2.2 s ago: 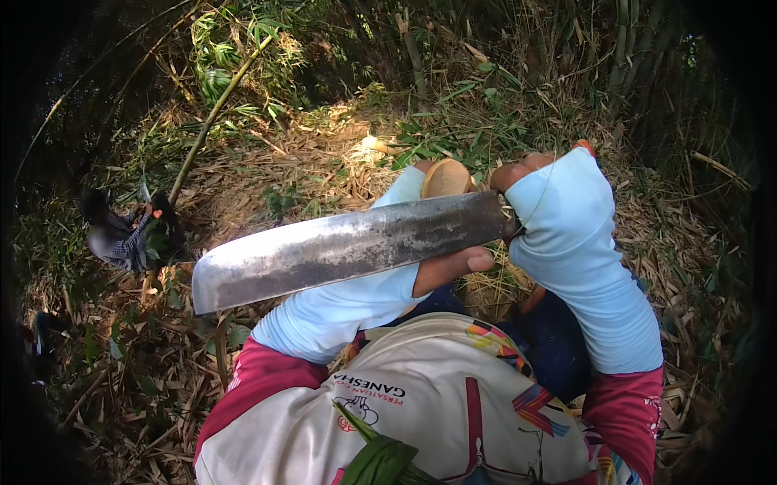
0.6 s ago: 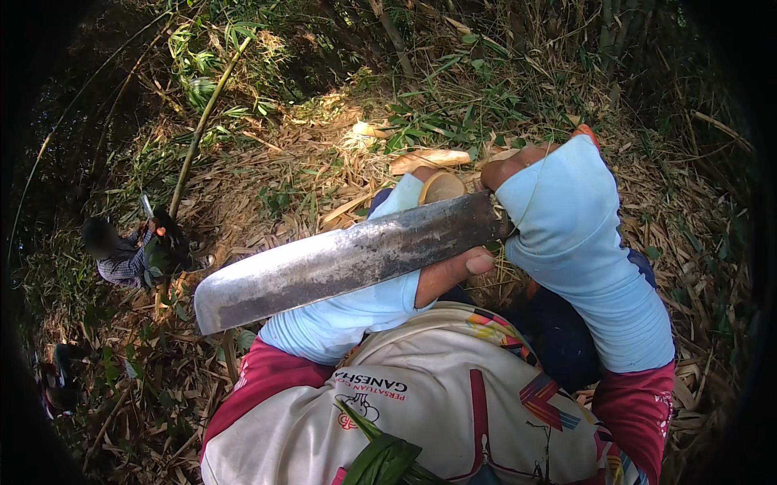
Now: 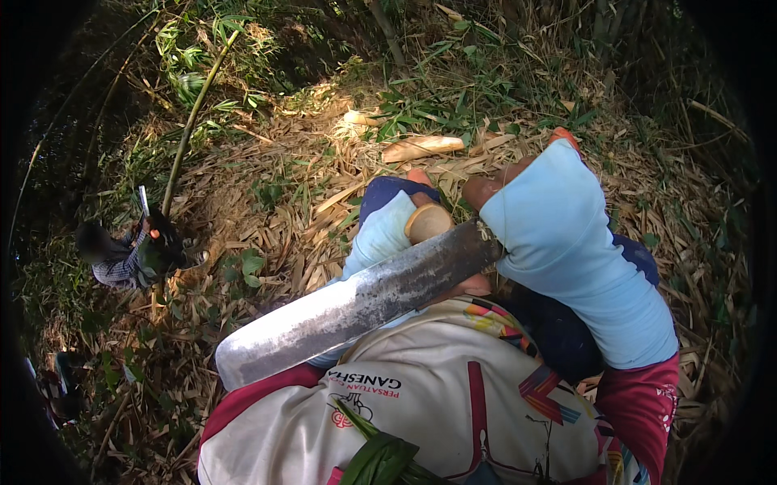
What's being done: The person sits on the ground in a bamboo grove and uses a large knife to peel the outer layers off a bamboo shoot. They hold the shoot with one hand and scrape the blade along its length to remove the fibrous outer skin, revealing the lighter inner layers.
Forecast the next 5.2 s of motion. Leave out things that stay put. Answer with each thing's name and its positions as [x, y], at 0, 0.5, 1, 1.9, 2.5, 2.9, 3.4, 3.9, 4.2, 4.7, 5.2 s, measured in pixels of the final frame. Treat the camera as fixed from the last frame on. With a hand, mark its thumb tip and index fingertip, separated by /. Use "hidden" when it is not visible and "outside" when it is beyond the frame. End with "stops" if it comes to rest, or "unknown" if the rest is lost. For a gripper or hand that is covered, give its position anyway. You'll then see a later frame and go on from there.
large steel machete: [368, 301] [361, 245] [351, 145] [357, 286] [363, 287] [356, 234] [366, 297] [365, 303] [367, 302] [368, 282] [365, 296]
short pale bamboo piece: [429, 226] [403, 201] [404, 230] [422, 224] [425, 229] [434, 269] [432, 238] [429, 242] [428, 241] [425, 229] [430, 239]
left hand: [432, 260]/[444, 213] [460, 246]/[437, 219] [417, 211]/[419, 205] [469, 281]/[448, 212] [476, 283]/[469, 240] [479, 278]/[466, 229] [482, 296]/[469, 241] [480, 294]/[459, 241] [480, 292]/[458, 240] [477, 275]/[443, 230] [482, 299]/[461, 252]
right hand: [494, 217]/[499, 218] [487, 185]/[479, 173] [506, 184]/[490, 154] [479, 224]/[481, 224] [476, 218]/[480, 219] [493, 208]/[497, 207] [481, 232]/[491, 232] [477, 236]/[484, 235] [475, 236]/[482, 232] [478, 234]/[487, 229] [482, 242]/[491, 242]

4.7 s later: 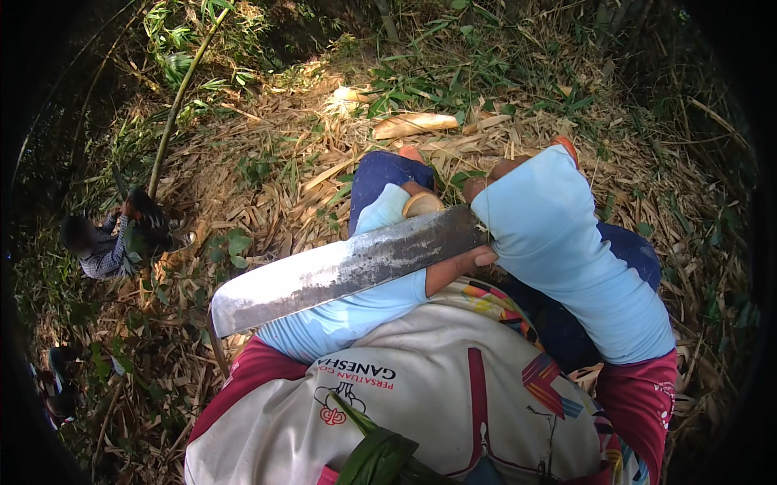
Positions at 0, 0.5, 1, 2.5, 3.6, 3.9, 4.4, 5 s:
large steel machete: [361, 264] [358, 280] [358, 296] [363, 298] [377, 237] [378, 271] [378, 243] [382, 300]
short pale bamboo piece: [424, 207] [430, 218] [436, 224] [448, 225] [448, 212] [449, 207] [469, 264] [458, 232]
left hand: [479, 258]/[443, 208] [487, 285]/[464, 234] [493, 287]/[463, 228] [495, 263]/[462, 231] [457, 223]/[455, 207] [477, 246]/[467, 218] [509, 295]/[492, 241] [446, 221]/[465, 226]
right hand: [482, 214]/[491, 209] [486, 223]/[495, 223] [475, 259]/[487, 217] [481, 239]/[489, 211] [534, 207]/[524, 180] [519, 234]/[505, 197] [534, 222]/[516, 188] [533, 252]/[511, 225]

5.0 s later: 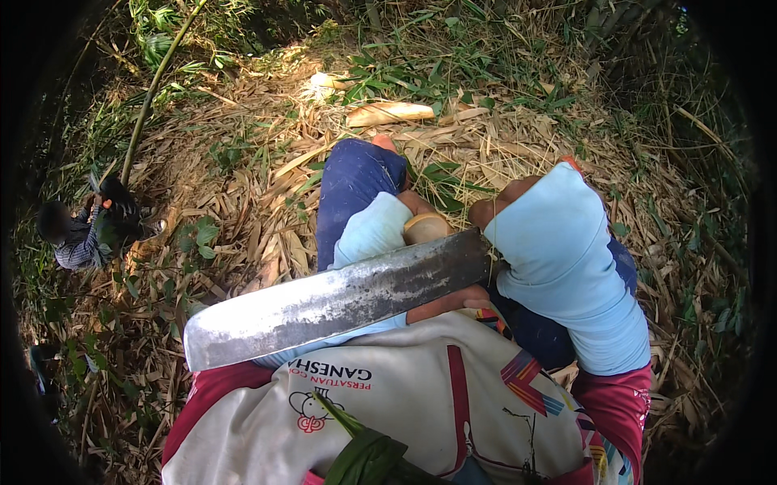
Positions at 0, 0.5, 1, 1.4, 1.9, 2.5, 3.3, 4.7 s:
large steel machete: [345, 299] [348, 298] [364, 272] [359, 278] [352, 289] [409, 208] [596, 32] [307, 267]
short pale bamboo piece: [426, 230] [426, 233] [439, 218] [431, 221] [420, 243] [400, 180] [393, 223] [382, 205]
left hand: [413, 219]/[433, 224] [407, 212]/[436, 232] [484, 284]/[450, 228] [469, 283]/[439, 230] [470, 316]/[429, 265] [464, 249]/[437, 205] [441, 268]/[395, 235] [367, 186]/[377, 196]
right hand: [505, 253]/[483, 225] [495, 230]/[493, 220] [517, 241]/[510, 214] [508, 240]/[511, 228] [498, 267]/[505, 258] [534, 237]/[537, 217] [625, 135]/[625, 126] [453, 235]/[447, 216]

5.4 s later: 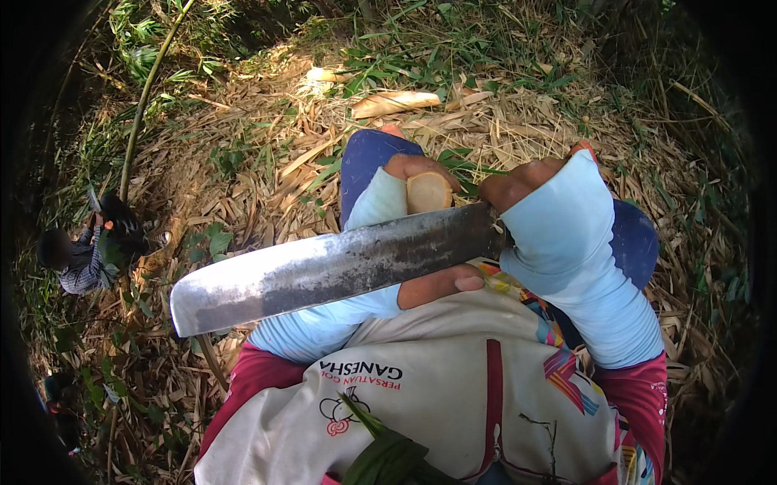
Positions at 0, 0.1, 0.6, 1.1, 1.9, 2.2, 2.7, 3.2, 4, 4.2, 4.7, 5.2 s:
large steel machete: [345, 264] [346, 263] [343, 268] [351, 271] [367, 298] [365, 289] [371, 306] [369, 312] [375, 304] [372, 309] [374, 311] [366, 302]
short pale bamboo piece: [429, 195] [429, 194] [436, 194] [446, 193] [449, 213] [447, 217] [445, 224] [440, 229] [441, 229] stops
left hand: [479, 275]/[444, 181] [486, 273]/[445, 175] [488, 275]/[454, 191] [496, 268]/[463, 189] [459, 293]/[463, 212] [435, 300]/[466, 216] [392, 283]/[475, 222] [371, 214]/[489, 267] [395, 201]/[470, 290] [387, 212]/[477, 274] [388, 259]/[476, 244] [425, 300]/[460, 234]
right hand: [495, 215]/[498, 203] [499, 225]/[493, 202] [490, 213]/[491, 198] [491, 211]/[491, 197] [470, 281]/[503, 214] [488, 258]/[501, 214] [477, 293]/[503, 222] [485, 276]/[506, 225] [482, 291]/[504, 227] [482, 285]/[504, 228] [481, 302]/[501, 221] [483, 295]/[506, 221]

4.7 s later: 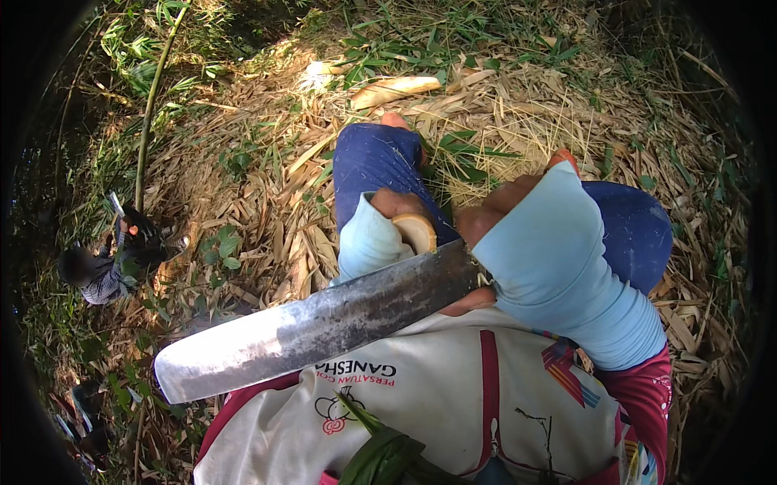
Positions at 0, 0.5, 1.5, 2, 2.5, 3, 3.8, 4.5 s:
large steel machete: [331, 320] [323, 312] [333, 338] [333, 342] [330, 255] [383, 61] [331, 181] [365, 283]
short pale bamboo piece: [414, 234] [412, 236] [415, 247] [415, 250] [418, 288] [387, 226] [416, 213] [444, 201]
left hand: [356, 265]/[456, 242] [395, 304]/[439, 231] [420, 284]/[409, 289] [432, 281]/[406, 251] [462, 323]/[426, 259] [465, 286]/[394, 218] [432, 193]/[420, 157] [493, 295]/[472, 191]
right hand: [447, 309]/[466, 221] [447, 303]/[473, 221] [444, 316]/[477, 239] [445, 319]/[475, 238] [495, 245]/[488, 197] [481, 198]/[492, 165] [511, 198]/[513, 164] [519, 220]/[506, 189]

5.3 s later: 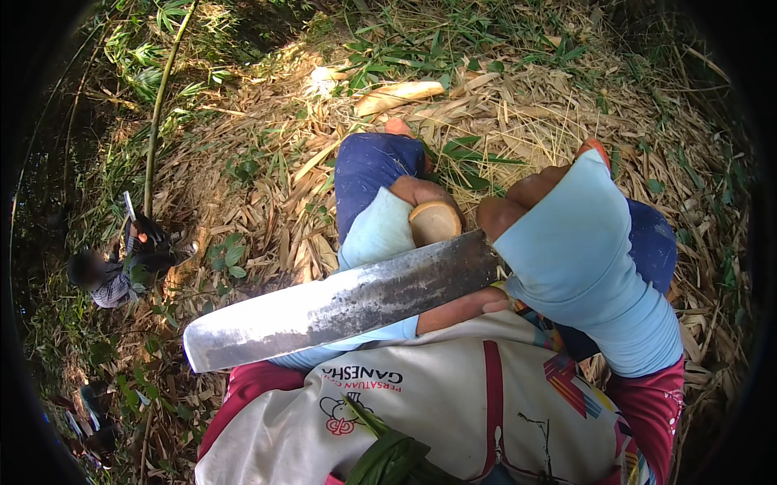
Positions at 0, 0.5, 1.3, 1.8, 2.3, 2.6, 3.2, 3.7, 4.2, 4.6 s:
large steel machete: [354, 303] [353, 306] [352, 323] [353, 322] [352, 321] [352, 316] [354, 324] [355, 321] [355, 330] [358, 340]
short pale bamboo piece: [435, 224] [434, 227] [435, 242] [434, 243] [432, 243] [433, 241] [432, 250] [433, 247] [437, 258] [439, 264]
left hand: [492, 310]/[456, 219] [490, 278]/[446, 214] [484, 293]/[458, 232] [483, 295]/[458, 236] [484, 293]/[458, 239] [483, 295]/[459, 243] [484, 293]/[461, 248] [486, 294]/[460, 256] [487, 304]/[463, 270] [485, 308]/[459, 279]
right hand: [490, 261]/[494, 217] [483, 274]/[488, 230] [472, 304]/[493, 245] [471, 310]/[490, 247] [468, 306]/[488, 246] [471, 296]/[488, 240] [461, 327]/[486, 245] [468, 326]/[496, 249] [485, 309]/[500, 251] [505, 300]/[504, 268]

